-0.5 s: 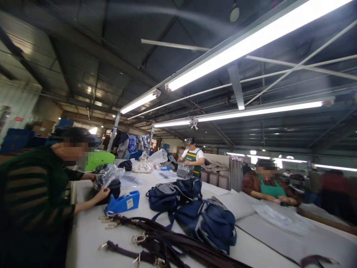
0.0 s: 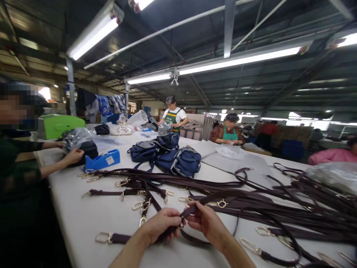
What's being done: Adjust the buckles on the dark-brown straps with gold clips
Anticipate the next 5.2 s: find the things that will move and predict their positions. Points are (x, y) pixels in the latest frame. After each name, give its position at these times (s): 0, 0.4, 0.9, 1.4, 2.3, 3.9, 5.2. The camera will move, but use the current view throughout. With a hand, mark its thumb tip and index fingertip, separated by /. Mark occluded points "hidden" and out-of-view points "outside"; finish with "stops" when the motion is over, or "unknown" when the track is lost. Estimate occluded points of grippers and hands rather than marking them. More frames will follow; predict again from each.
dark-brown buckled strap with gold clips: (183, 217) (181, 214) (177, 220) (174, 225) (178, 214) hidden (191, 224)
left hand: (183, 222)/(182, 225) (179, 219)/(179, 222) (178, 219)/(180, 224) (179, 222)/(175, 224) (177, 215)/(181, 219) unknown
right hand: (194, 201)/(189, 204) (196, 199)/(191, 200) (190, 204)/(186, 210) (183, 208)/(180, 204) (186, 202)/(184, 200) unknown

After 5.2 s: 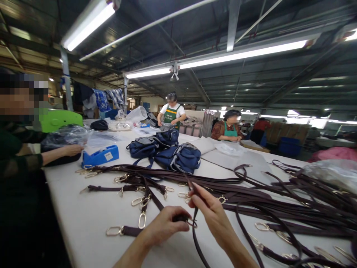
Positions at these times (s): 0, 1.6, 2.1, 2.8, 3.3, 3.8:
dark-brown buckled strap with gold clips: (192, 221) hidden (185, 216) (177, 213) (179, 213) (178, 210)

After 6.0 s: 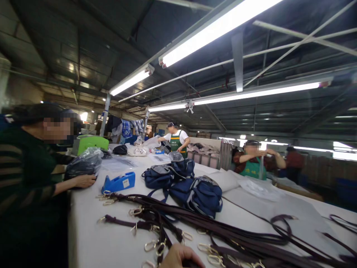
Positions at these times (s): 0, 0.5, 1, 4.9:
dark-brown buckled strap with gold clips: (191, 264) outside (293, 210) hidden
left hand: outside/(202, 267) (172, 220)/(172, 221) (153, 216)/(154, 213) (183, 229)/(193, 239)

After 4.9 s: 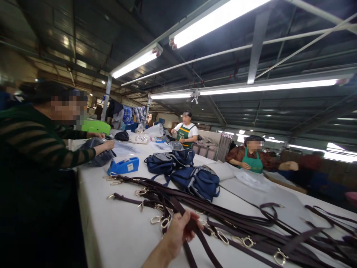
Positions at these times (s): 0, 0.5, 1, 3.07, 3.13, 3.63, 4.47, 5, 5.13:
long dark-brown strap with gold clip: (200, 234) (220, 249) (235, 257) (240, 243) (242, 246) (251, 255) (242, 254) (231, 255) (228, 255)
short dark-brown strap with gold buckle: (189, 255) (189, 255) (189, 255) (221, 255) (228, 264) (226, 261) (223, 254) (215, 266) (212, 264)
left hand: (189, 208)/(197, 217) (192, 210)/(198, 216) (200, 216)/(206, 228) unknown

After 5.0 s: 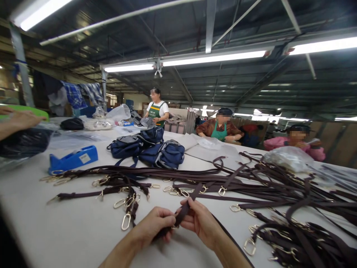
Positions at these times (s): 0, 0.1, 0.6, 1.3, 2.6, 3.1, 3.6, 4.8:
long dark-brown strap with gold clip: (185, 209) (183, 210) (183, 207) (186, 208) (187, 218) (189, 219) (188, 216) (180, 218)
short dark-brown strap with gold buckle: (163, 232) (159, 232) (160, 229) (159, 217) hidden (166, 222) (169, 218) (170, 216)
left hand: (177, 221)/(174, 227) (177, 216)/(174, 227) (174, 217)/(174, 223) (174, 208)/(172, 214) (175, 229)/(180, 215) (177, 231)/(179, 221) (176, 225)/(179, 216) (170, 217)/(173, 212)
right hand: (187, 197)/(183, 203) (189, 196)/(184, 200) (186, 194)/(182, 197) (173, 209)/(169, 203) (172, 218)/(165, 202) (174, 215)/(165, 199) (187, 201)/(187, 213) (177, 209)/(176, 221)

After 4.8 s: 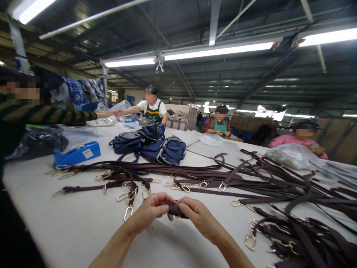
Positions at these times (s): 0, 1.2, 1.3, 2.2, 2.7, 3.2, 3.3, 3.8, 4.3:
long dark-brown strap with gold clip: (181, 211) (180, 210) (180, 212) (185, 218) (182, 217) (195, 211) (196, 211) (201, 207) (257, 144)
short dark-brown strap with gold buckle: (171, 209) (172, 208) (171, 209) (172, 214) (172, 214) (169, 207) (169, 206) (152, 230) (253, 204)
left hand: (171, 210)/(174, 206) (171, 212)/(170, 213) (171, 217)/(170, 215) (170, 216)/(167, 216) (171, 214)/(170, 215) (163, 206)/(163, 209) (163, 205)/(162, 207) (138, 176)/(139, 176) (135, 175)/(136, 177)
right hand: (178, 203)/(177, 214) (179, 203)/(181, 208) (180, 204)/(181, 209) (181, 209)/(173, 213) (177, 204)/(178, 213) (194, 190)/(197, 204) (193, 194)/(194, 208) (172, 258)/(171, 251) (249, 135)/(251, 128)

